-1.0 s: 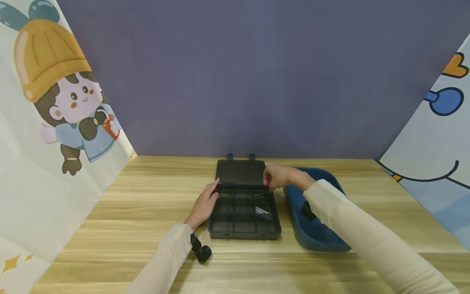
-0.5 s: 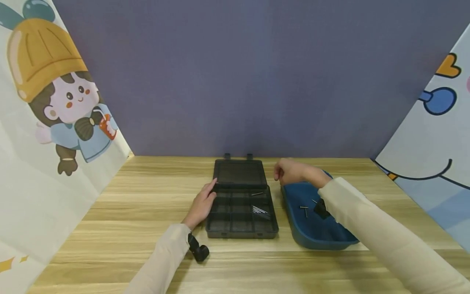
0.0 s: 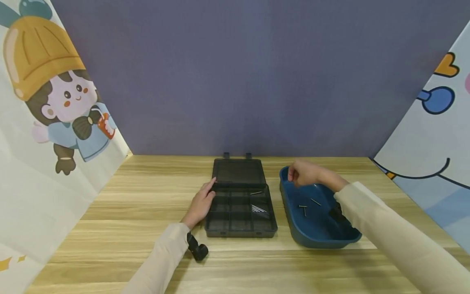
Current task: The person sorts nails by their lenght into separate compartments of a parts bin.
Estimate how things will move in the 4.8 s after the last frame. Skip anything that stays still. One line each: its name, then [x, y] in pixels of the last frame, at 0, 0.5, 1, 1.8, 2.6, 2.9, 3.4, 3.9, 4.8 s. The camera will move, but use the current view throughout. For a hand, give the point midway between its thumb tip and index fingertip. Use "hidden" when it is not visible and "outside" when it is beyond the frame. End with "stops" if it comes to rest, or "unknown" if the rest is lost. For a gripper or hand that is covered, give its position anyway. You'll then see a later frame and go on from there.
metal nail: [316, 202] [316, 202] [316, 202] [314, 201] [310, 201] [308, 198] [301, 188] [293, 181] [264, 180]
right hand: [296, 185] [308, 194] [315, 199] [319, 204] [318, 204] [316, 200] [310, 190] [302, 183] [272, 181]

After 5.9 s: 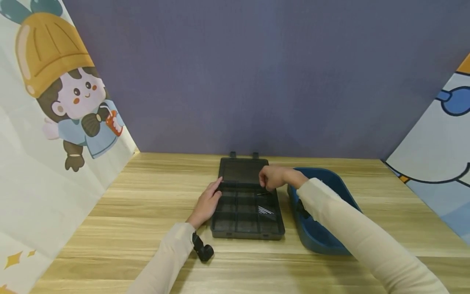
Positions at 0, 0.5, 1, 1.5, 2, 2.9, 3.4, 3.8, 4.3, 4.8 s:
metal nail: [312, 210] [312, 210] [312, 210] [312, 210] [312, 210] [310, 207] [310, 206] [309, 203] [306, 191] [295, 180]
right hand: [271, 188] [279, 185] [298, 189] [311, 201] [315, 213] [316, 214] [315, 209] [314, 206] [312, 194] [302, 182]

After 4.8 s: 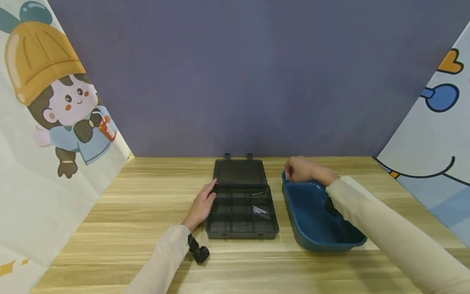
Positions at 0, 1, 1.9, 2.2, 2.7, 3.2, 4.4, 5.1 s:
metal nail: [287, 179] [260, 191] [258, 193] hidden hidden hidden hidden hidden
metal nail: [316, 209] [316, 209] [316, 209] [316, 209] [316, 209] [316, 209] [317, 201] [301, 188]
right hand: [294, 180] [266, 186] [275, 183] [293, 181] [314, 192] [320, 199] [321, 202] [308, 189]

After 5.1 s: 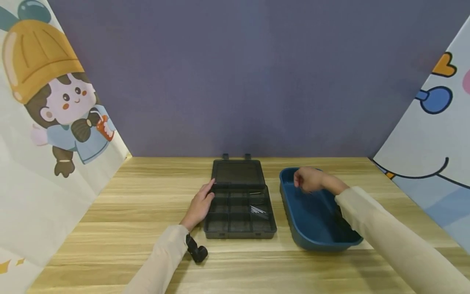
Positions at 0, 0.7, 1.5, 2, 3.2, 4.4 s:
metal nail: [298, 187] [274, 182] [258, 190] [258, 191] [261, 195] [261, 195]
left hand: [215, 186] [215, 186] [214, 186] [214, 186] [215, 186] [215, 163]
right hand: [306, 189] [282, 182] [263, 188] [264, 189] [284, 193] [261, 163]

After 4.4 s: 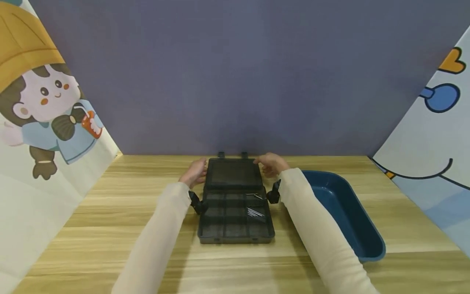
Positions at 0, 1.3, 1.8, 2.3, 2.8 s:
dark plastic parts bin with hinged lid: [235, 203] [235, 178] [236, 186] stops
left hand: [210, 162] [204, 137] [201, 153] [203, 175] [212, 188]
right hand: [259, 163] [268, 135] [273, 153] [267, 178] [262, 192]

